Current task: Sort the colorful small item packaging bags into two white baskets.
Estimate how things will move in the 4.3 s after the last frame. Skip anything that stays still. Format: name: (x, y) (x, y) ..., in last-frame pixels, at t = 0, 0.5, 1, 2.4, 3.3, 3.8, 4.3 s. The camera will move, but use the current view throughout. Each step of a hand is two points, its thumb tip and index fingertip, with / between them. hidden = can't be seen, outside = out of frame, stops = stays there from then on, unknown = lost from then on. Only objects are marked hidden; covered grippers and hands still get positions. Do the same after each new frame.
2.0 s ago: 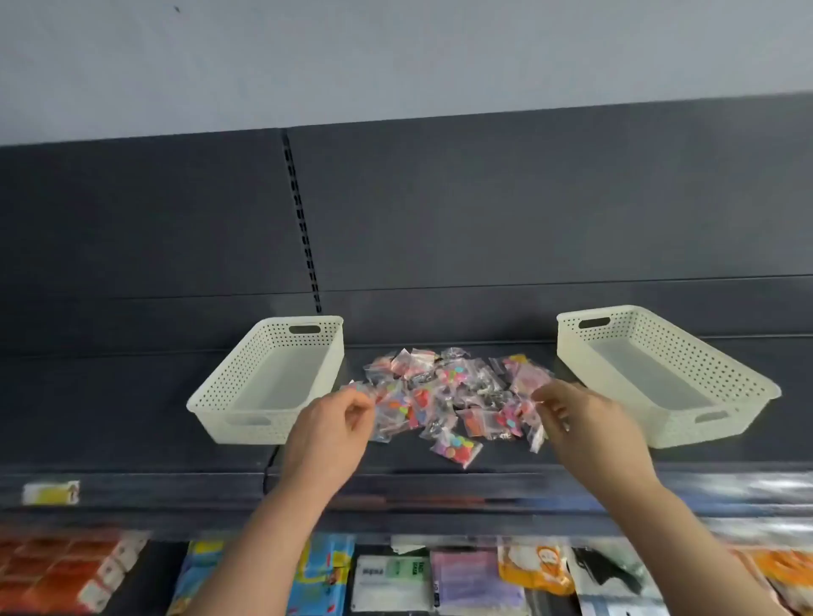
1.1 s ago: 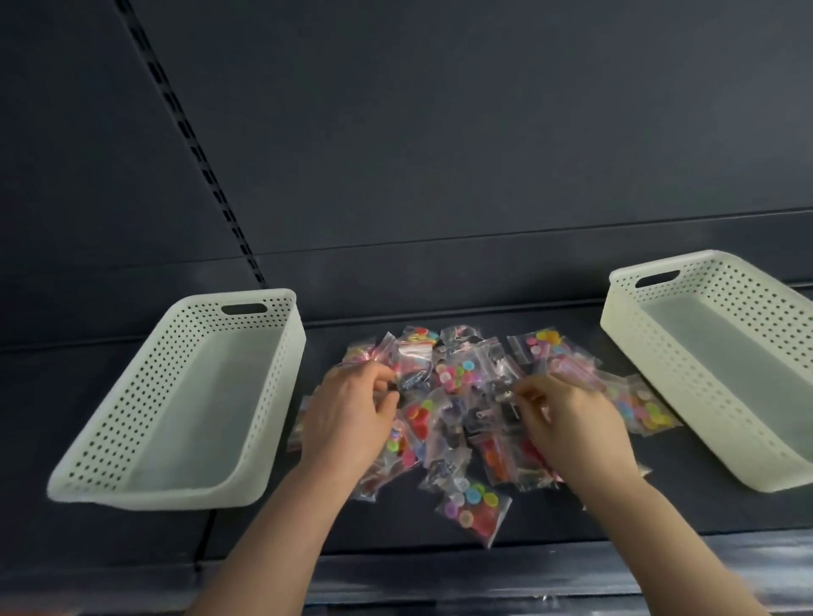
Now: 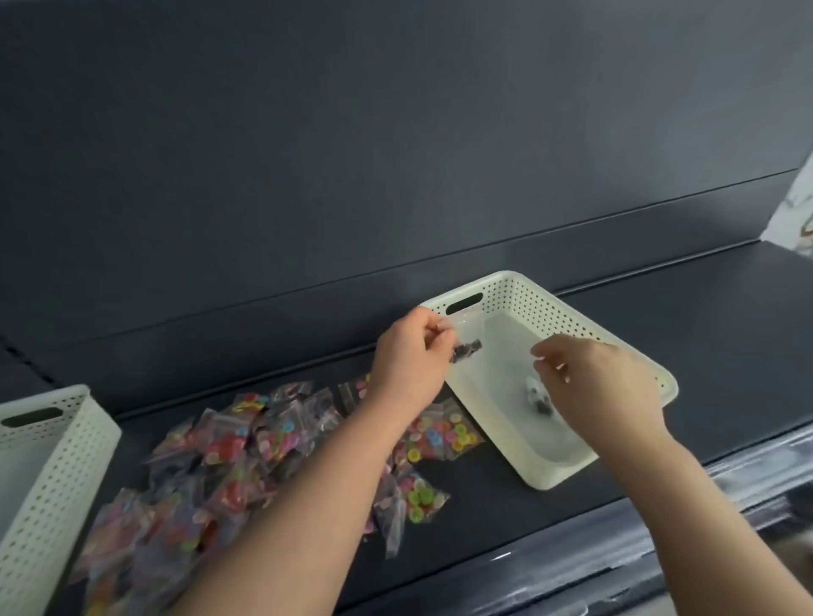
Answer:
bag of pink and yellow buttons: hidden (388, 412) (388, 412) (380, 385) outside stops
bag of multicolored buttons: hidden hidden (426, 421) (432, 403) outside outside outside
left hand: (449, 332)/(456, 333) (326, 424)/(328, 421) (382, 410)/(371, 387) (366, 364)/(362, 371) outside (75, 467)/(86, 448) (213, 494)/(202, 457)
right hand: (547, 356)/(532, 347) (431, 400)/(414, 397) (441, 413)/(435, 404) (449, 395)/(443, 389) outside (191, 432)/(183, 427) (279, 454)/(270, 441)

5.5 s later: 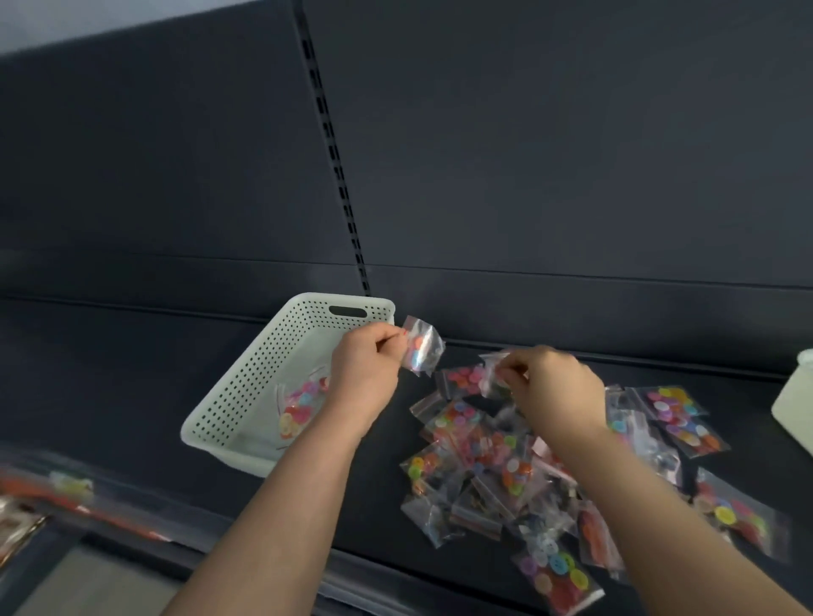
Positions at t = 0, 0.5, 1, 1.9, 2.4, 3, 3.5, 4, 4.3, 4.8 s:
bag of multicolored buttons: (420, 345) (472, 384) (474, 380) (364, 390) (303, 396) hidden hidden hidden hidden hidden
bag of red and pink buttons: (497, 372) (513, 385) (549, 396) hidden hidden hidden hidden hidden hidden hidden
bag of orange, pink and blue buttons: hidden hidden hidden hidden (466, 415) (416, 410) (343, 368) (310, 397) stops
bag of multicolored buttons: hidden hidden hidden hidden (473, 449) (457, 433) (429, 345) (332, 385) stops
bag of red, white and blue buttons: hidden hidden hidden hidden hidden hidden (458, 425) (458, 425) (458, 425) (503, 385)
left hand: (400, 334)/(410, 341) (461, 365)/(449, 381) (462, 359)/(466, 350) (318, 367)/(330, 355) (465, 420)/(459, 398) (404, 367)/(402, 372) (308, 324)/(317, 334) (250, 371)/(271, 360) (346, 351)/(358, 344) (438, 372)/(447, 366)
right hand: (514, 370)/(506, 375) (523, 377)/(516, 376) (560, 394)/(550, 393) (411, 371)/(402, 368) (547, 434)/(523, 423) (479, 430)/(472, 422) (441, 350)/(445, 353) (322, 363)/(321, 347) (456, 384)/(449, 386) (500, 387)/(501, 387)

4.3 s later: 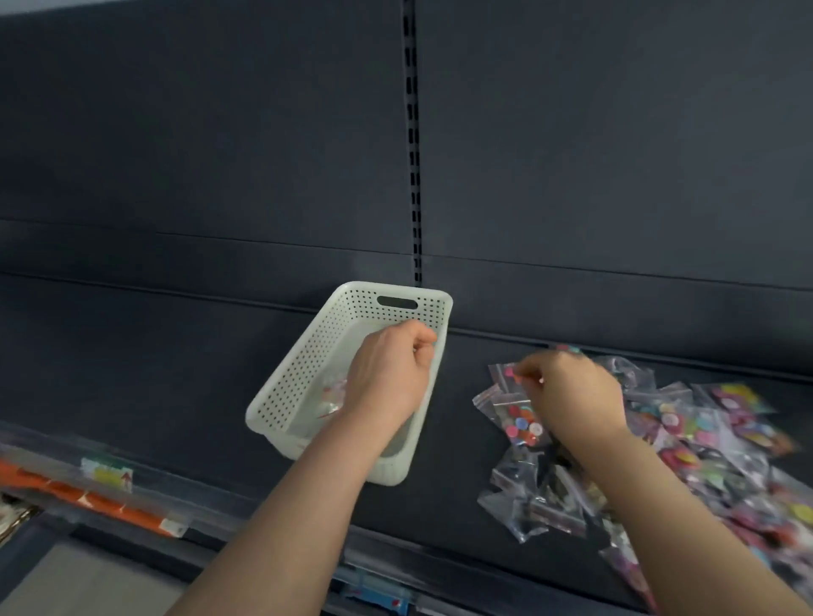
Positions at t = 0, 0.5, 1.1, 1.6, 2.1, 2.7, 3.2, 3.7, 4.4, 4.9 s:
bag of pink buttons: (507, 375) (527, 375) (502, 322) (375, 384) (376, 385) (376, 385) (376, 385) hidden hidden hidden
bag of red, white and blue buttons: (520, 422) (572, 382) (569, 383) (407, 376) (410, 385) (410, 385) (410, 385) hidden hidden hidden
clear bag of dark metal clips: hidden (513, 513) (513, 513) (513, 513) (513, 513) (500, 435) (542, 416) outside hidden hidden
clear bag of brass pieces: hidden (539, 414) (539, 414) (539, 414) (539, 414) (539, 414) (596, 379) outside hidden hidden
left hand: (424, 340)/(435, 334) (507, 367)/(513, 361) (493, 325)/(494, 323) (351, 359)/(361, 345) (531, 449)/(528, 433) (489, 406)/(491, 398) (523, 393)/(530, 386) outside outside outside/(812, 537)
right hand: (532, 379)/(522, 381) (579, 384)/(576, 384) (580, 378)/(569, 371) (406, 342)/(396, 326) (576, 425)/(567, 411) (579, 413)/(553, 404) (594, 384)/(585, 384) outside outside outside

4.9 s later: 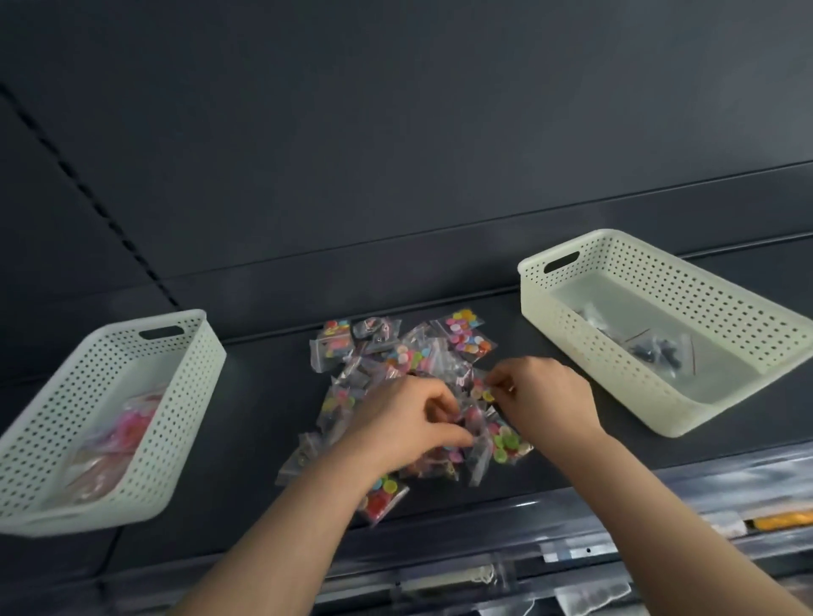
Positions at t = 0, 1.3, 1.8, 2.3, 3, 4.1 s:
bag of multicolored buttons: (466, 417) (341, 350) (90, 435) (79, 440) hidden hidden
bag of green and pink buttons: (507, 441) (400, 375) (151, 395) hidden hidden hidden
bag of large multicolored buttons: (379, 492) (379, 492) (379, 492) (379, 492) (379, 492) (406, 384)
left hand: (480, 439)/(461, 415) (335, 350)/(338, 347) (42, 439)/(74, 412) (185, 382)/(202, 367) (324, 394)/(334, 384) (341, 397)/(345, 382)
right hand: (498, 378)/(483, 375) (405, 361)/(391, 357) (169, 379)/(151, 389) (288, 365)/(277, 361) (417, 396)/(403, 403) (406, 375)/(409, 381)

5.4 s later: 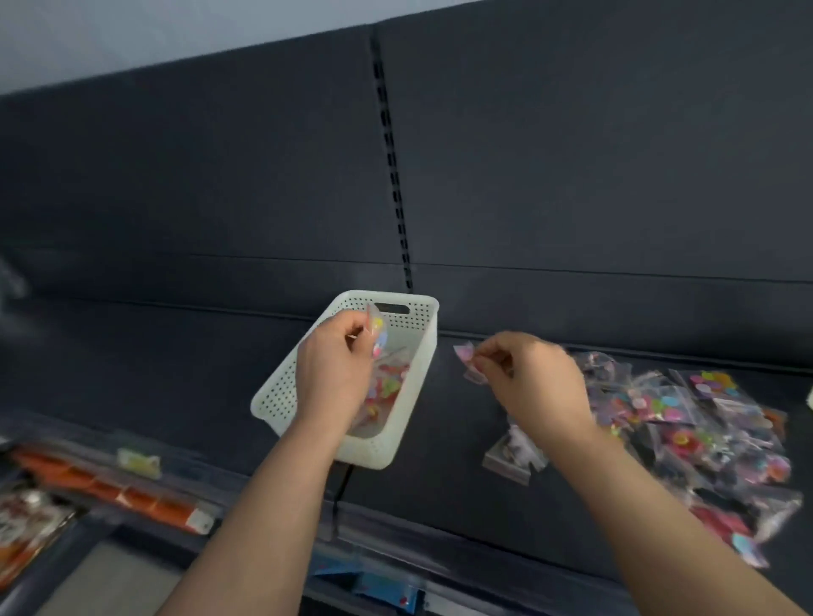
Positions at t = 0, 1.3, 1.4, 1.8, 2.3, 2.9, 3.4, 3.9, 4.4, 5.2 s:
bag of multicolored buttons: (377, 333) (377, 383) hidden hidden hidden hidden hidden hidden hidden hidden
bag of multicolored buttons: hidden (564, 410) (557, 407) (561, 407) (622, 374) (461, 323) (349, 385) hidden hidden hidden
bag of orange and purple buttons: hidden (606, 444) (601, 446) (644, 413) (745, 425) (536, 358) (377, 375) hidden hidden hidden
clear bag of small metal parts: hidden hidden hidden hidden hidden hidden hidden (556, 420) (571, 428) (564, 435)
left hand: (374, 317)/(382, 335) (560, 423)/(565, 405) (543, 414)/(553, 407) (558, 407)/(556, 397) (633, 408)/(641, 390) (440, 328)/(446, 322) (315, 364)/(335, 344) (500, 392)/(505, 383) (496, 392)/(500, 389) (489, 418)/(487, 425)
right hand: (480, 359)/(477, 360) (616, 443)/(625, 442) (600, 442)/(610, 436) (655, 415)/(660, 418) (752, 428)/(765, 432) (545, 358)/(557, 364) (376, 367)/(380, 358) (587, 401)/(573, 394) (576, 421)/(578, 416) (563, 436)/(565, 439)

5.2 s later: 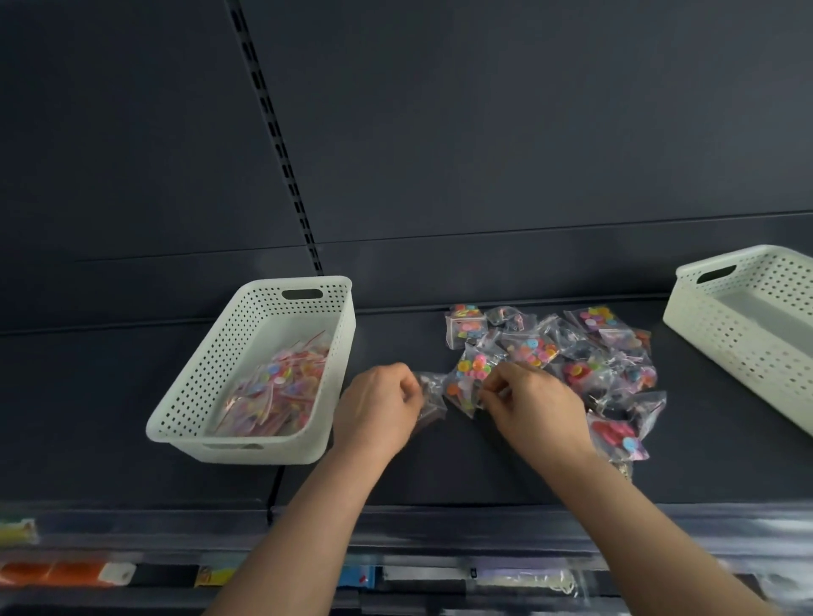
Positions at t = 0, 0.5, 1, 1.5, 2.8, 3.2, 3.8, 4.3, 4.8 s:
clear bag of small metal parts: (428, 391) (684, 317) (800, 336) hidden hidden hidden hidden hidden hidden
clear bag of small metal parts: (486, 387) (716, 329) outside hidden hidden hidden hidden hidden hidden
bag of red and blue buttons: (616, 438) (616, 438) (616, 438) (616, 438) (440, 365) (464, 400) (352, 350) (264, 373) hidden
bag of multicolored buttons: (469, 377) (469, 377) (469, 377) (469, 377) (469, 377) (477, 366) (467, 369) (304, 335) hidden
left hand: (417, 386)/(416, 393) (664, 320)/(669, 323) (775, 296)/(786, 289) (596, 363)/(600, 356) (417, 357)/(420, 363) (448, 398)/(446, 389) (328, 342)/(336, 335) (224, 374)/(234, 345) (308, 332)/(322, 318)
right hand: (486, 388)/(488, 391) (736, 333)/(733, 336) outside (659, 373)/(651, 373) (510, 380)/(501, 369) (503, 381)/(498, 372) (490, 368)/(481, 351) (312, 323)/(305, 324) (402, 331)/(381, 326)

